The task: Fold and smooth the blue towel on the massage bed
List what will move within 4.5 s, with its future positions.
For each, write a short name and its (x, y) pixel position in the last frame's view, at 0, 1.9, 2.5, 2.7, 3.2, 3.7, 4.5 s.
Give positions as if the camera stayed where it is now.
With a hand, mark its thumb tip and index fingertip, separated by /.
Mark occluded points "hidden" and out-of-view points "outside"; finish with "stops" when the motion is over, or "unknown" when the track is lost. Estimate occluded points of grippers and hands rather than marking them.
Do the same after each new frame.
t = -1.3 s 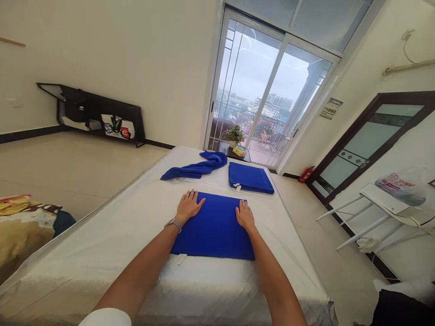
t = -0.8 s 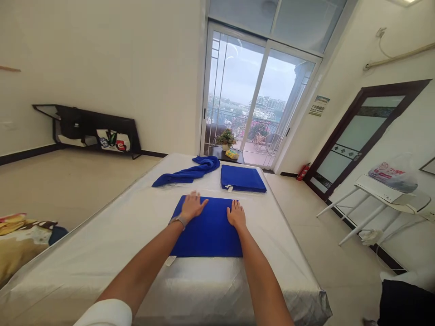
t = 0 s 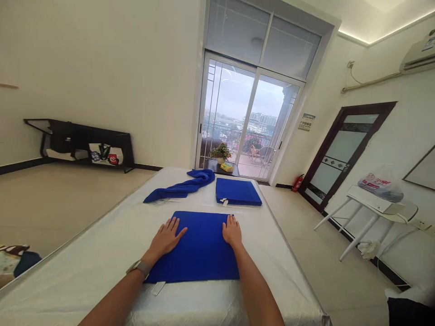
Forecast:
left hand: (187, 230)/(180, 219) (174, 254)/(175, 238) (228, 265)/(229, 247) (227, 266)/(228, 248) (166, 271)/(165, 252) (170, 269)/(163, 249) (227, 256)/(227, 241)
right hand: (225, 222)/(229, 215) (227, 241)/(229, 229) (224, 264)/(227, 247) (224, 263)/(227, 248) (222, 262)/(229, 248) (223, 252)/(230, 239) (224, 251)/(229, 239)

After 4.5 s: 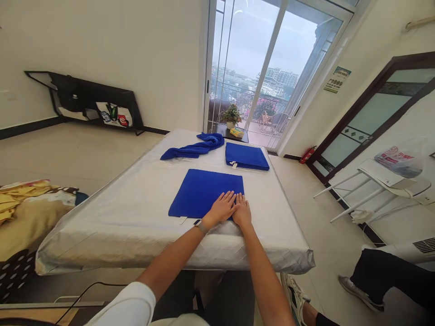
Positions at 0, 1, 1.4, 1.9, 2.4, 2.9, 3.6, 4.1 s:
left hand: (236, 206)/(236, 195) (190, 205)/(184, 192) unknown
right hand: (233, 202)/(238, 194) (233, 195)/(238, 189) (233, 196)/(238, 189) (234, 196)/(237, 189) (233, 196)/(238, 189) (233, 182)/(237, 176) (233, 181)/(237, 176) (233, 184)/(235, 176)

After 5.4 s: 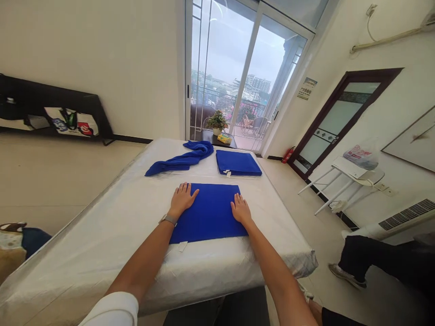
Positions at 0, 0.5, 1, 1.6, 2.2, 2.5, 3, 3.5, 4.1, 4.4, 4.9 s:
left hand: (198, 191)/(190, 184) (197, 191)/(189, 184) (196, 190)/(188, 183) (198, 191)/(190, 184) (236, 201)/(235, 193) (215, 202)/(210, 193) (188, 204)/(178, 195) (211, 212)/(208, 198) (206, 223)/(203, 210) (182, 230)/(180, 216) (185, 231)/(180, 216)

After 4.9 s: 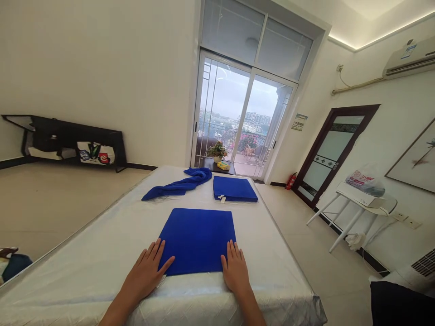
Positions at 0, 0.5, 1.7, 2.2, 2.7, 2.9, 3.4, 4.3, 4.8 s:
left hand: (168, 263)/(166, 244) (221, 257)/(223, 240) (172, 269)/(165, 246) (228, 252)/(226, 236) (189, 247)/(187, 232) (173, 251)/(169, 235) (172, 251)/(168, 234) (176, 264)/(173, 244) (174, 267)/(168, 246)
right hand: (223, 255)/(228, 242) (224, 256)/(227, 242) (223, 239)/(227, 229) (223, 243)/(226, 230) (223, 240)/(227, 230) (224, 239)/(227, 230) (223, 253)/(228, 240) unknown

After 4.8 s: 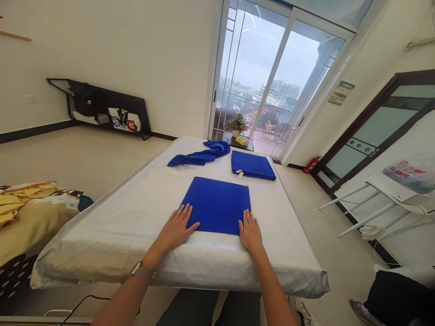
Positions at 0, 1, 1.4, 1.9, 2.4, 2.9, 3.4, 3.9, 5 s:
left hand: (198, 225)/(192, 207) (245, 217)/(244, 205) (212, 210)/(210, 198) (200, 209)/(195, 196) (202, 207)/(194, 195) (241, 201)/(237, 193) (205, 190)/(198, 183) (202, 189)/(194, 182) (207, 185)/(201, 178)
right hand: (240, 222)/(244, 212) (239, 213)/(241, 203) (239, 211)/(243, 203) (240, 208)/(243, 201) (238, 198)/(243, 192) (240, 199)/(242, 192) (239, 198)/(243, 192) (239, 191)/(243, 186) (240, 191)/(243, 185)

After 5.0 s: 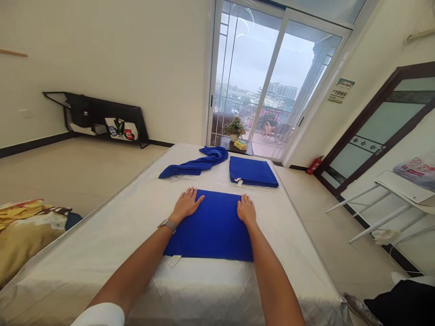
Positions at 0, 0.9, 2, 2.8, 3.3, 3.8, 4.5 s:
left hand: (202, 196)/(196, 188) (242, 207)/(243, 200) (208, 209)/(201, 196) (190, 234)/(192, 218) (194, 236)/(194, 218) (231, 251)/(232, 231) (184, 251)/(185, 233)
right hand: (240, 200)/(243, 194) (239, 210)/(242, 200) (236, 224)/(242, 214) unknown

